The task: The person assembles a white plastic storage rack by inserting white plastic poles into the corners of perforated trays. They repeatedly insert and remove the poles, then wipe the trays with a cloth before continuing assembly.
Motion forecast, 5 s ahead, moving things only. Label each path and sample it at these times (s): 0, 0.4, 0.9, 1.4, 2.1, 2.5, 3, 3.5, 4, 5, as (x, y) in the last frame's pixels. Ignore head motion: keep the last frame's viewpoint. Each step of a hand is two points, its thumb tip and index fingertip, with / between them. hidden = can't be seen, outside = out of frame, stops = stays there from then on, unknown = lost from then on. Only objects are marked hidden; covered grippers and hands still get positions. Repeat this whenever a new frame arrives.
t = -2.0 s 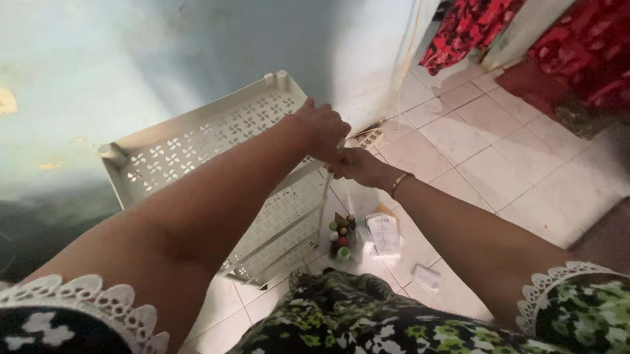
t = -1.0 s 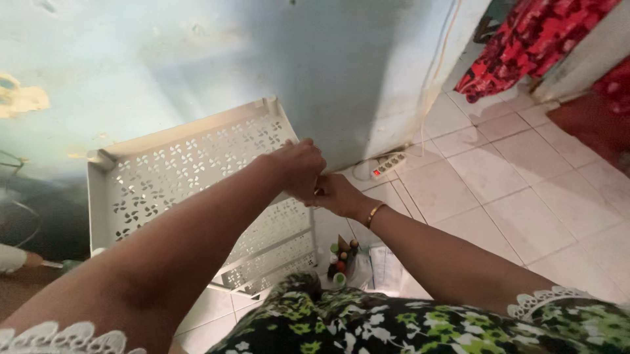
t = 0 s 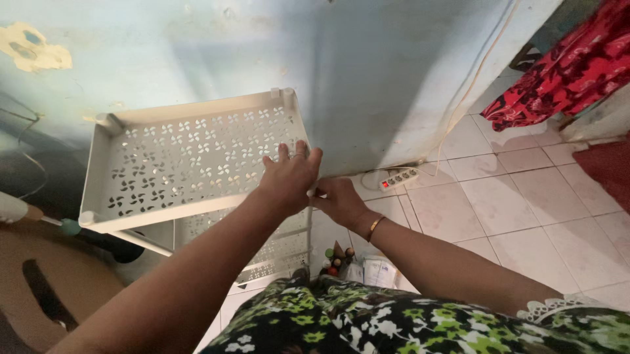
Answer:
white perforated plastic tray: (197, 160) (200, 163) (204, 163) (212, 170) (215, 172) (212, 170) (208, 165) (203, 177) (200, 178) (191, 182)
left hand: (314, 199)/(312, 155) (312, 196)/(322, 162) (308, 203)/(305, 179) (326, 208)/(323, 196) (325, 215)/(326, 202) (336, 193)/(327, 181) (322, 204)/(324, 184) (322, 203)/(322, 182) (321, 204)/(321, 183) (323, 187)/(305, 192)
right hand: (308, 201)/(312, 195) (314, 205)/(315, 195) (305, 204)/(312, 208) (308, 202)/(320, 208) (313, 204)/(323, 213) (320, 212)/(317, 198) (314, 217)/(317, 211) (314, 214)/(313, 206) (314, 217)/(318, 213) (309, 215)/(308, 206)

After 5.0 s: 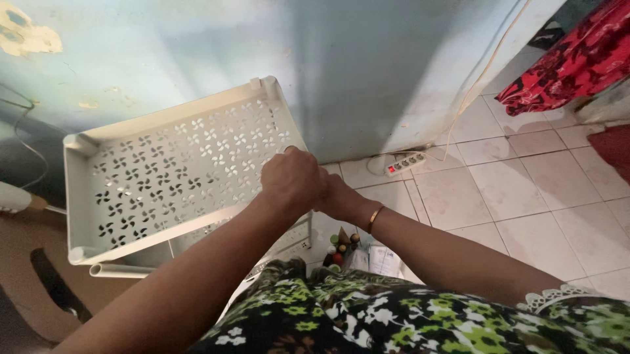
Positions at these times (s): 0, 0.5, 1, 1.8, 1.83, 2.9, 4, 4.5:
white perforated plastic tray: (185, 172) (181, 161) (208, 70) (431, 111) (433, 114) outside outside outside
left hand: (320, 171)/(302, 177) (319, 147)/(304, 169) (333, 154)/(312, 151) (415, 201)/(401, 176) (414, 202)/(401, 178) outside outside outside
right hand: (308, 200)/(307, 190) (299, 191)/(312, 194) (326, 155)/(320, 154) (449, 180)/(439, 173) (448, 184)/(438, 177) (20, 283)/(46, 245) outside outside

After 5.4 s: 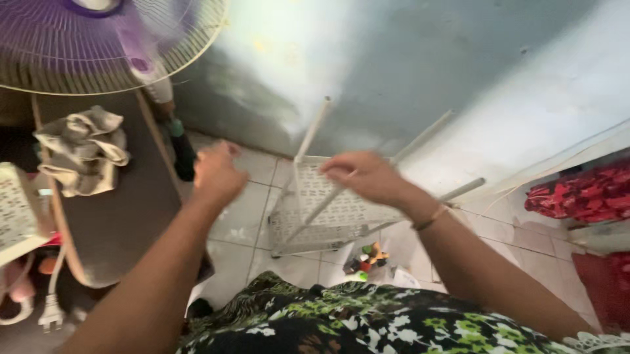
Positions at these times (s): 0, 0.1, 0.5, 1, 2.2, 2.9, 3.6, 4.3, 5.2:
white plastic pole: (317, 211) (308, 212) (286, 183) (308, 186) (278, 186) (294, 207) (287, 205) (24, 158) outside
white plastic pole: (313, 128) (313, 128) (313, 128) (313, 128) (336, 125) (331, 139) (331, 125) (56, 180) (2, 219)
left hand: (240, 171)/(234, 148) (272, 204)/(264, 175) (297, 217)/(278, 200) (295, 210)/(285, 208) (292, 180)/(290, 182) (306, 205)/(301, 201) (298, 200)/(292, 201) (66, 139)/(79, 142) (14, 195)/(8, 210)
right hand: (331, 179)/(326, 179) (316, 205)/(311, 188) (299, 198)/(303, 192) (324, 217)/(308, 201) (336, 137)/(336, 137) (329, 151)/(328, 152) (331, 136)/(335, 133) (102, 177)/(83, 160) (236, 177)/(234, 170)

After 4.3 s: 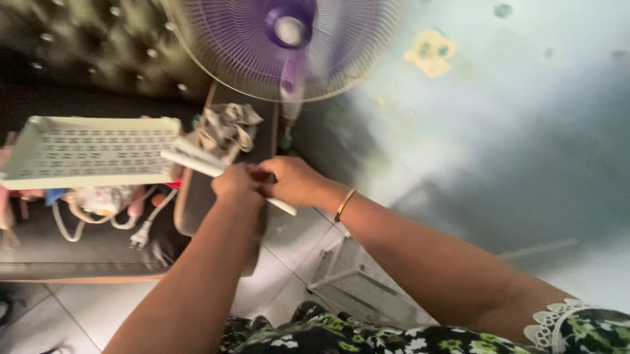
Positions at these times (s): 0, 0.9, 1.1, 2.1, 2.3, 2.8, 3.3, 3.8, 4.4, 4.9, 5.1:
white plastic pole: (217, 162) (185, 181) (153, 132) stops
white plastic pole: (231, 182) (182, 193) (150, 141) stops
white plastic pole: (542, 286) (542, 286) (542, 286) (551, 275) (547, 274) (548, 275) (550, 258) (459, 216) (257, 176) (178, 169) (176, 154)
left hand: (242, 157)/(247, 161) (194, 183)/(186, 191) (208, 178)/(190, 183) (426, 265)/(427, 239) (419, 278)/(426, 248) (401, 284)/(420, 255) (401, 283)/(420, 255) (385, 271)/(395, 258) (280, 222)/(285, 210) (249, 237)/(259, 218) (247, 235)/(258, 218)
right hand: (260, 189)/(253, 175) (338, 217)/(338, 211) (383, 235)/(381, 232) (516, 284)/(516, 287) (510, 283)/(510, 288) (508, 286)/(506, 289) (513, 263)/(516, 272) (454, 231)/(446, 221) (287, 197)/(278, 188) (207, 175)/(181, 169) (186, 161)/(167, 147)

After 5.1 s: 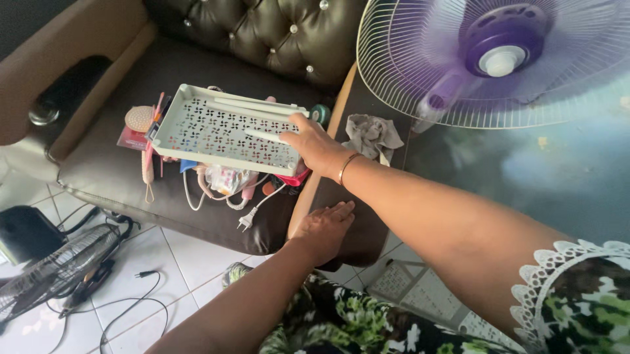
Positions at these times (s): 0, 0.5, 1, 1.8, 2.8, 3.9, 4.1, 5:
white plastic pole: (281, 139) (272, 121) (272, 121) (272, 121) (272, 121) (272, 121) (272, 121) hidden
white plastic pole: outside outside outside outside outside (293, 159) (282, 136) hidden
left hand: (336, 233)/(347, 217) (377, 231)/(378, 224) (517, 286)/(522, 283) (484, 306)/(489, 282) (488, 306)/(479, 292) (350, 241)/(359, 214) (356, 247)/(366, 214) (488, 290)/(472, 281)
right hand: (291, 148)/(278, 132) (440, 183)/(434, 178) outside outside outside (317, 162)/(298, 151) (322, 154)/(306, 140) outside

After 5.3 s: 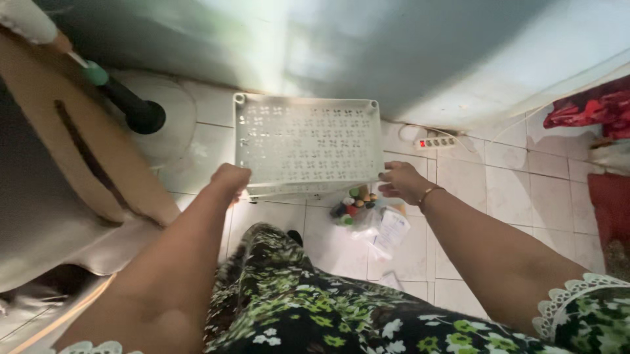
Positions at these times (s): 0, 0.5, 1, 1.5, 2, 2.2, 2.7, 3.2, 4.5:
white perforated plastic tray: (308, 141) (304, 144) (320, 138) (330, 135) (325, 125) (318, 120) (320, 116) (326, 136) (322, 145)
left hand: (248, 175)/(242, 184) (224, 173)/(231, 179) (255, 181)/(263, 184) (268, 183)/(271, 185) (271, 183)/(272, 185) (273, 183)/(274, 188) (274, 179)/(273, 186) (255, 142)/(259, 124) (239, 145)/(232, 123)
right hand: (382, 178)/(380, 168) (310, 157)/(308, 154) (246, 175)/(271, 177) (261, 188)/(280, 181) (269, 188)/(280, 187) (271, 187)/(282, 183) (273, 187)/(287, 178) (245, 127)/(259, 109) (257, 121)/(264, 103)

